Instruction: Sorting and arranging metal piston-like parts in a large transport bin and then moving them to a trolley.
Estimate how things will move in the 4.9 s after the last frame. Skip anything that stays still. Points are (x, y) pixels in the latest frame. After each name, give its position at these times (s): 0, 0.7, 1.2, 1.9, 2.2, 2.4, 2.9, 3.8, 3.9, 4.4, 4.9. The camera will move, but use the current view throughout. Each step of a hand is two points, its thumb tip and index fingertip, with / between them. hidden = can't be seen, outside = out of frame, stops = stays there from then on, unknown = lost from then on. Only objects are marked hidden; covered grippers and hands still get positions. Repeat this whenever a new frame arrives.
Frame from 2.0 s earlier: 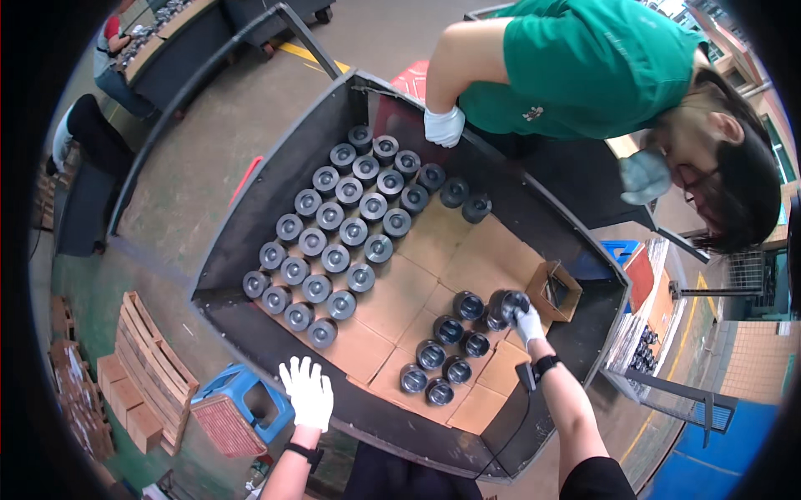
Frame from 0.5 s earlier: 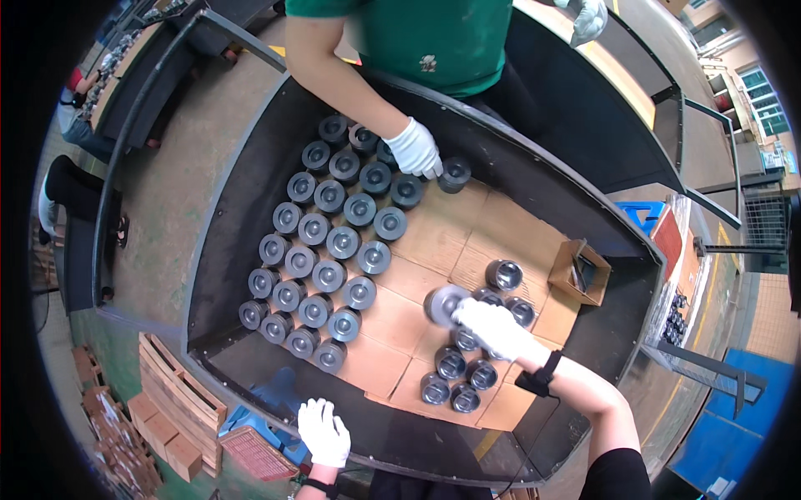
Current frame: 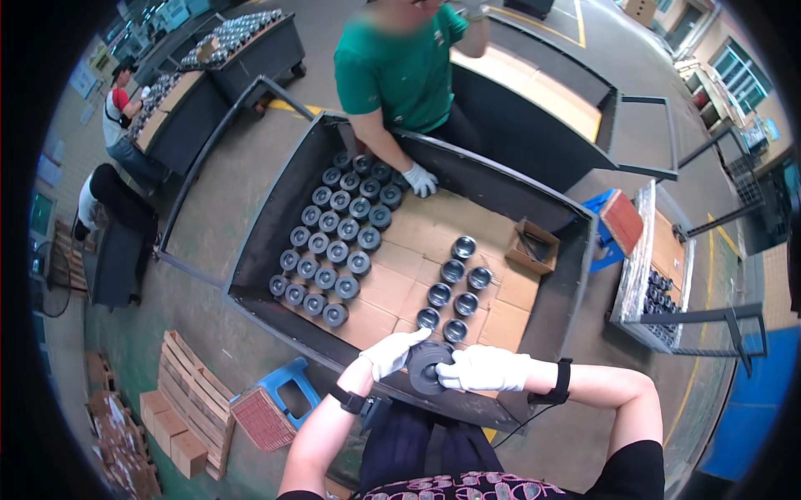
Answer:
dark metal piston: (429, 367) (574, 426) (550, 396) (546, 421) (506, 441) (497, 453) (515, 436) (471, 396) (470, 399) (472, 392) (489, 391)
left hand: (427, 332)/(437, 342) (565, 414)/(567, 407) (514, 361)/(537, 361) (500, 436)/(511, 396) (478, 432)/(507, 400) (467, 431)/(518, 406) (495, 435)/(508, 392) (473, 381)/(508, 381) (472, 383)/(505, 384) (466, 384)/(490, 377) (502, 410)/(487, 364)
right hand: (444, 384)/(448, 377) (562, 431)/(564, 420) (557, 430)/(525, 417) (543, 427)/(569, 388) (509, 458)/(567, 429) (502, 465)/(544, 457) (563, 444)/(555, 397) (538, 412)/(547, 392) (514, 428)/(540, 406) (534, 399)/(525, 372) (510, 360)/(478, 354)

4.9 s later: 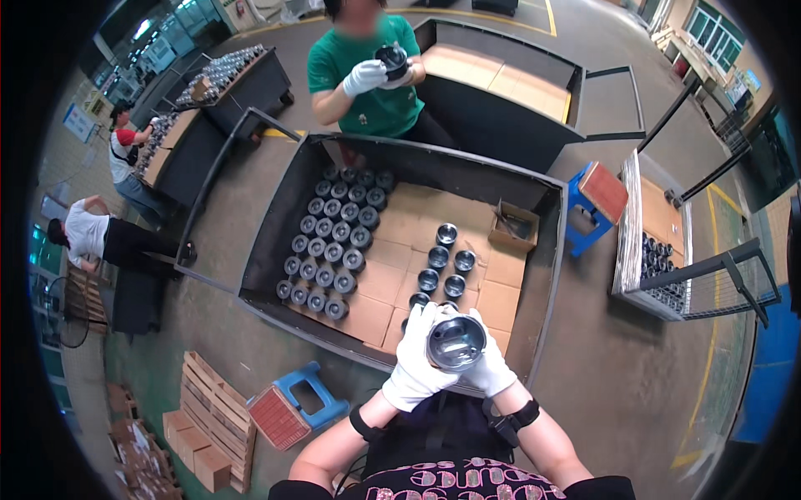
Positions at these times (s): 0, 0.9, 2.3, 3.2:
dark metal piston: (456, 343) (492, 252) (482, 247) (482, 247)
dark metal piston: (353, 260) (353, 260) (386, 283) (332, 375)
left hand: (466, 357)/(442, 310) (335, 341)/(332, 330) (342, 333)/(337, 328) (324, 356)/(328, 342)
right hand: (476, 317)/(447, 313) (496, 254)/(496, 256) (404, 304)/(404, 294) (351, 366)/(338, 349)

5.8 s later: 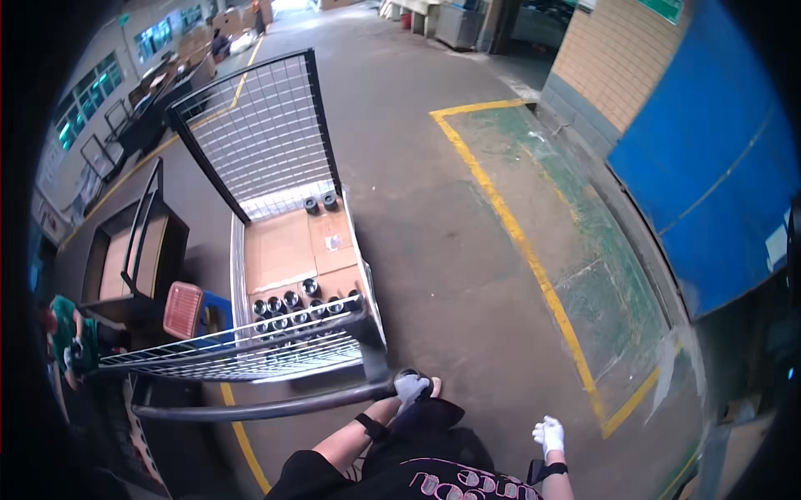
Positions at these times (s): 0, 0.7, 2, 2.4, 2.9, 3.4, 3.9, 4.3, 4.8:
dark metal piston: (411, 382) (408, 330) (348, 283) (348, 283) (348, 283) hidden hidden hidden hidden
left hand: (419, 393)/(418, 390) (407, 324)/(411, 327) (377, 281)/(379, 284) (463, 346)/(462, 350) (523, 450)/(522, 449) outside outside outside outside
right hand: (543, 413)/(543, 422) (571, 293)/(569, 298) (573, 236)/(573, 239) (479, 238)/(476, 241) (447, 324)/(445, 325) (378, 414)/(374, 413) (314, 431)/(313, 426) (257, 499)/(259, 497) (204, 497)/(205, 495)

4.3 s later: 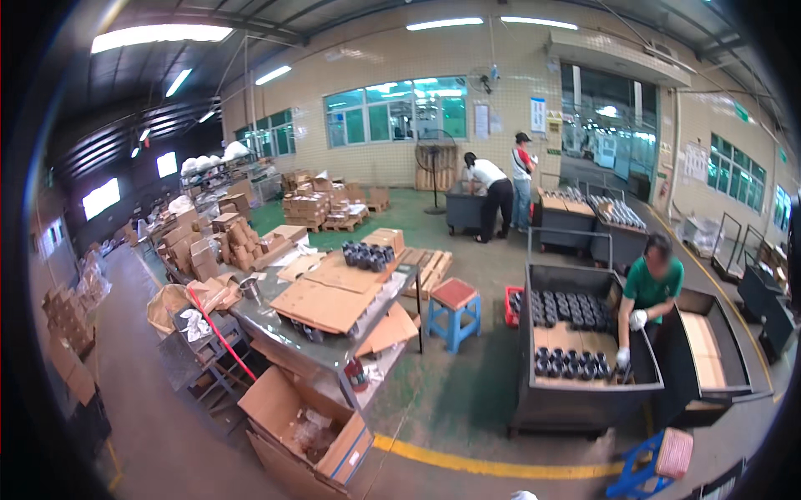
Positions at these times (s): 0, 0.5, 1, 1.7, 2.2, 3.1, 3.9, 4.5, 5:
dark metal piston: hidden (551, 315) (551, 315) (551, 315) (547, 322) (543, 285) (512, 251) (522, 249) (523, 250)
left hand: outside/(372, 498) (413, 412)/(409, 414) (393, 385)/(388, 387) (437, 324)/(433, 327) (426, 307)/(418, 313) (496, 280)/(498, 284) (509, 250)/(514, 257) (515, 247)/(519, 249) (517, 252)/(528, 255)
right hand: (513, 497)/(511, 496) (527, 421)/(527, 423) (506, 334)/(503, 334) (546, 332)/(541, 337) (533, 335)/(536, 336) (539, 299)/(543, 302) (516, 259)/(523, 271) (521, 262)/(519, 261) (524, 262)/(540, 254)

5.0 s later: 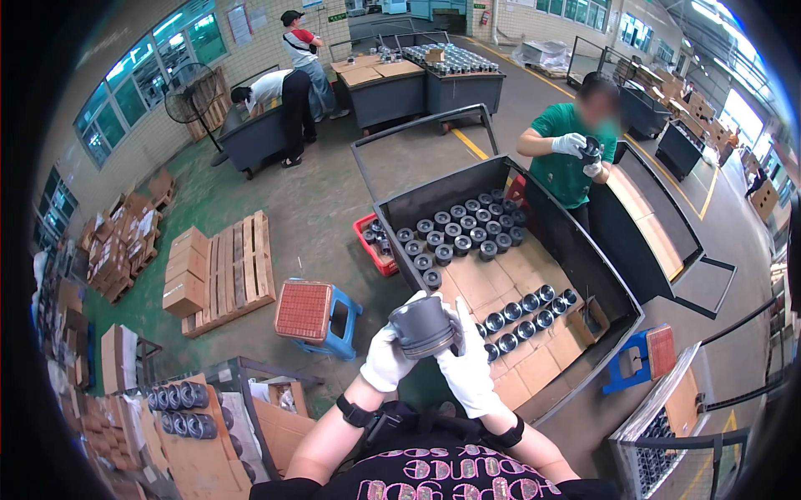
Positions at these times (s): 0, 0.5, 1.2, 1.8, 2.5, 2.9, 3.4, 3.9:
dark metal piston: (423, 327) (444, 329) (480, 334) (483, 281) (456, 312) (462, 318) stops
dark metal piston: (432, 279) (432, 279) (432, 279) (432, 279) (432, 279) (432, 279) (441, 283) (497, 331)
left hand: (402, 320)/(423, 296) (426, 328)/(430, 299) (477, 363)/(471, 306) (484, 293)/(493, 258) (453, 315)/(461, 310) (444, 326)/(459, 316) (438, 290)/(442, 281) (490, 347)/(511, 310)
right hand: (435, 345)/(459, 300) (466, 335)/(469, 308) (489, 324)/(474, 312) (484, 291)/(473, 275) (473, 358)/(480, 357) (474, 369)/(480, 367) (471, 360)/(474, 360) (514, 338)/(501, 334)

